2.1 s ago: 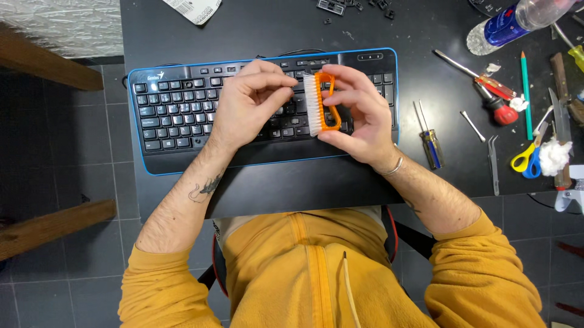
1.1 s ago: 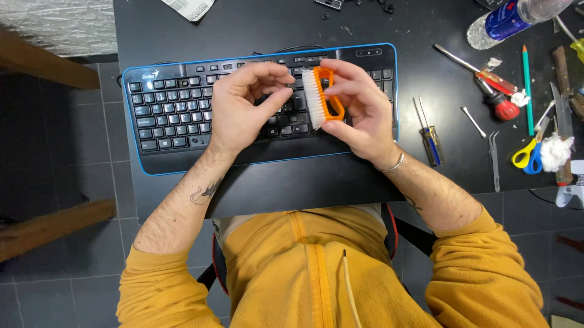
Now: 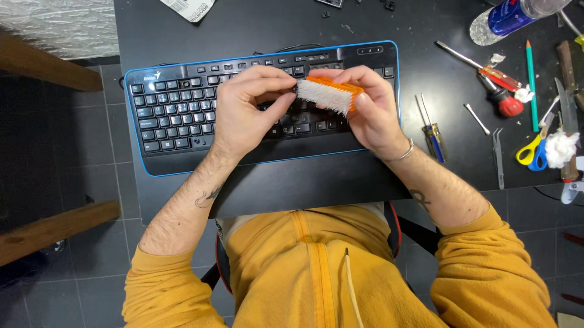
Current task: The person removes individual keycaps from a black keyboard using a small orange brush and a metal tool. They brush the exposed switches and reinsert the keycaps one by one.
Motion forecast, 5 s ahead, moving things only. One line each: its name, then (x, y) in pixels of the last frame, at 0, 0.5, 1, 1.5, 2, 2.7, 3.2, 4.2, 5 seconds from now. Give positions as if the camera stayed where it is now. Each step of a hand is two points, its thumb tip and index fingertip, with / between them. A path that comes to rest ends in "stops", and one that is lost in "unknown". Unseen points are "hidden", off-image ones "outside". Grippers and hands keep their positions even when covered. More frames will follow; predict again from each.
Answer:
orange brush with white bristles: (328, 94) (312, 145) (302, 172) (307, 172) (307, 173) (305, 171) (305, 170) (306, 165) (307, 166)
small black keycap: (296, 89) (280, 81) (288, 87) (277, 91) (317, 57) (324, 58) (328, 56) (331, 57) (322, 53)
left hand: (292, 92)/(295, 79) (281, 86)/(280, 68) (286, 90)/(286, 81) (274, 93)/(276, 91) (317, 63)/(317, 57) (322, 61)/(324, 51) (326, 60)/(328, 51) (327, 57)/(327, 56) (318, 53)/(323, 48)
right hand: (356, 94)/(334, 82) (321, 176)/(314, 143) (305, 199)/(302, 172) (308, 198)/(304, 170) (308, 198)/(304, 172) (307, 195)/(301, 169) (307, 193)/(301, 168) stops

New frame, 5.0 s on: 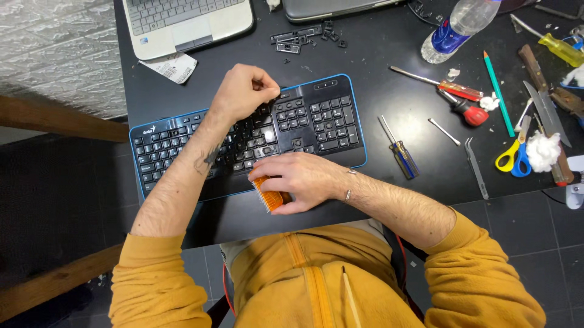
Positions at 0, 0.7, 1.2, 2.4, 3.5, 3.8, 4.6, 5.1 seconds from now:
orange brush with white bristles: (268, 191) (271, 192) (271, 191) (267, 179) (267, 125) (268, 123) (257, 161) (262, 152)
long black keycap: (287, 47) (287, 47) (287, 47) (279, 33) (261, 137) (263, 140) (254, 128) (255, 132)
left hand: (275, 94)/(279, 89) (281, 87)/(276, 74) (258, 81)/(268, 86) (274, 36)/(278, 21) (256, 142)/(259, 129) (259, 147)/(265, 139) (248, 133)/(250, 127) (248, 133)/(254, 126)
right hand: (270, 213)/(263, 190) (271, 213)/(264, 190) (271, 212)/(264, 190) (267, 200)/(261, 179) (257, 152)/(262, 135) (258, 144)/(264, 127) (260, 191)/(256, 157) (264, 183)/(260, 148)

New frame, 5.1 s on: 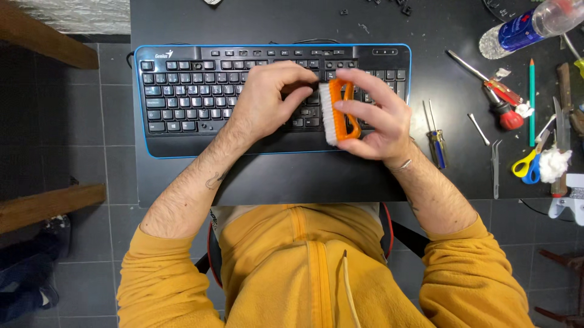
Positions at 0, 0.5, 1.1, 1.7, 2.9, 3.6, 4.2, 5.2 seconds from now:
orange brush with white bristles: (339, 111) (332, 118) (355, 87) (343, 90) (337, 107) (340, 134) (344, 108) (352, 82)
long black keycap: (316, 86) (316, 77) (322, 98) (320, 97) (317, 89) (307, 74) (314, 80) (322, 95)
left hand: (307, 86)/(320, 79) (311, 87)/(315, 66) (318, 104)/(326, 81) (315, 100)/(321, 91) (321, 102)/(318, 87) (312, 80)/(297, 75) (318, 87)/(310, 75) (327, 103)/(314, 94)
right hand: (335, 147)/(333, 106) (327, 153)/(328, 117) (333, 114)/(349, 91) (333, 113)/(338, 86) (331, 142)/(331, 108) (356, 168)/(334, 130) (341, 144)/(343, 109) (341, 117)/(359, 87)

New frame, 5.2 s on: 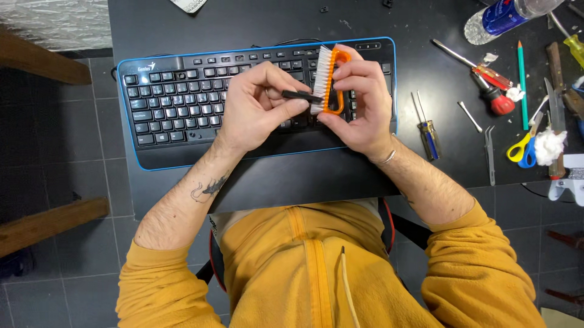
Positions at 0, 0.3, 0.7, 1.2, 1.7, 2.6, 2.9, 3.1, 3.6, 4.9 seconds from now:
orange brush with white bristles: (329, 81) (330, 108) (336, 81) (348, 95) (370, 92) (335, 111) (324, 117) (321, 117) (320, 116) (318, 113)
long black keycap: (302, 97) (288, 78) (299, 95) (264, 59) (278, 77) (296, 104) (292, 109) stops
left hand: (308, 103)/(294, 96) (294, 83)/(280, 77) (303, 102)/(290, 93) (269, 62)/(263, 55) (280, 70)/(302, 61) (285, 107)/(286, 99) (278, 108)/(279, 105) (277, 109)/(278, 107) (277, 112)/(273, 113) (274, 108)/(280, 105)
right hand: (321, 118)/(337, 85) (340, 144)/(340, 107) (332, 118)/(345, 90) (371, 111)/(346, 84) (328, 102)/(355, 97) (306, 100)/(331, 106) (301, 104)/(323, 111) (322, 100)/(320, 109) (320, 106)/(311, 107) (321, 104)/(314, 104)

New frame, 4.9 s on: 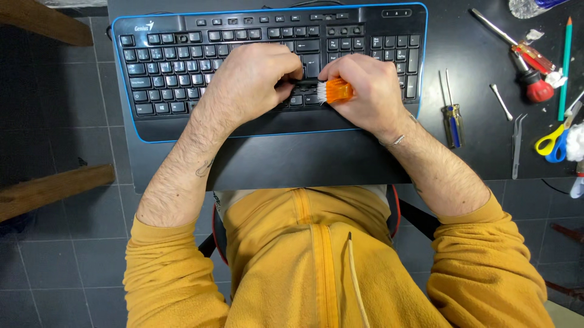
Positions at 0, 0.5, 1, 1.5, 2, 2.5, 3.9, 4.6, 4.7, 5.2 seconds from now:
orange brush with white bristles: (335, 90) (331, 95) (333, 96) (336, 91) (334, 87) (339, 92) (347, 136) (350, 135) (348, 127) (336, 79)
black keycap: hidden hidden hidden hidden hidden hidden hidden outside outside (304, 17)
left hand: (285, 82)/(292, 80) (284, 87)/(292, 85) (299, 90)/(301, 86) (296, 92)/(303, 79) (300, 92)/(302, 84) (298, 72)/(302, 67) outside outside outside (304, 26)/(307, 2)
right hand: (338, 80)/(331, 80) (338, 87)/(325, 81) (335, 89)/(325, 82) (310, 95)/(322, 82) (311, 92)/(319, 80) (311, 90)/(328, 87) (334, 156)/(347, 128) (336, 163)/(341, 121) (337, 156)/(337, 111) (336, 87)/(334, 71)

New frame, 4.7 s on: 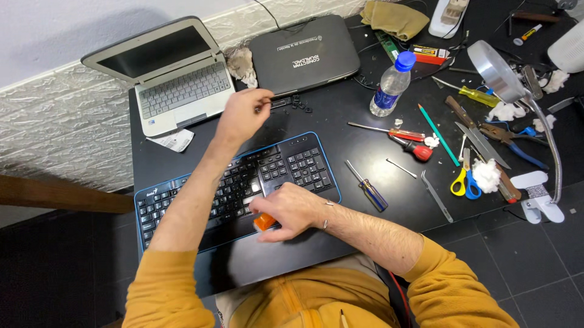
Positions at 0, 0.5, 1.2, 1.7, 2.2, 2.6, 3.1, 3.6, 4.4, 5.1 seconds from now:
orange brush with white bristles: (265, 220) (258, 192) (241, 194) (242, 196) (245, 207) (247, 175) (250, 176) (245, 189) (242, 187) (240, 195)
black keycap: (269, 99) (228, 166) (232, 175) (232, 178) (225, 171) (237, 184) (235, 187) (230, 185) (232, 194) (223, 184)
left hand: (268, 105)/(274, 97) (229, 171)/(227, 159) (234, 177)/(230, 172) (233, 180)/(230, 175) (225, 173)/(222, 168) (237, 185)/(235, 180) (236, 187)/(233, 183) (229, 185)/(230, 180) (232, 195)/(230, 189) (224, 187)/(223, 173)
right hand: (259, 241)/(257, 212) (261, 197)/(255, 188) (241, 217)/(249, 205) (239, 220)/(248, 212) (245, 235)/(254, 227) (240, 198)/(252, 193) (242, 198)/(252, 196) (238, 206)/(246, 206) (235, 211)/(246, 207) (237, 216)/(249, 211)

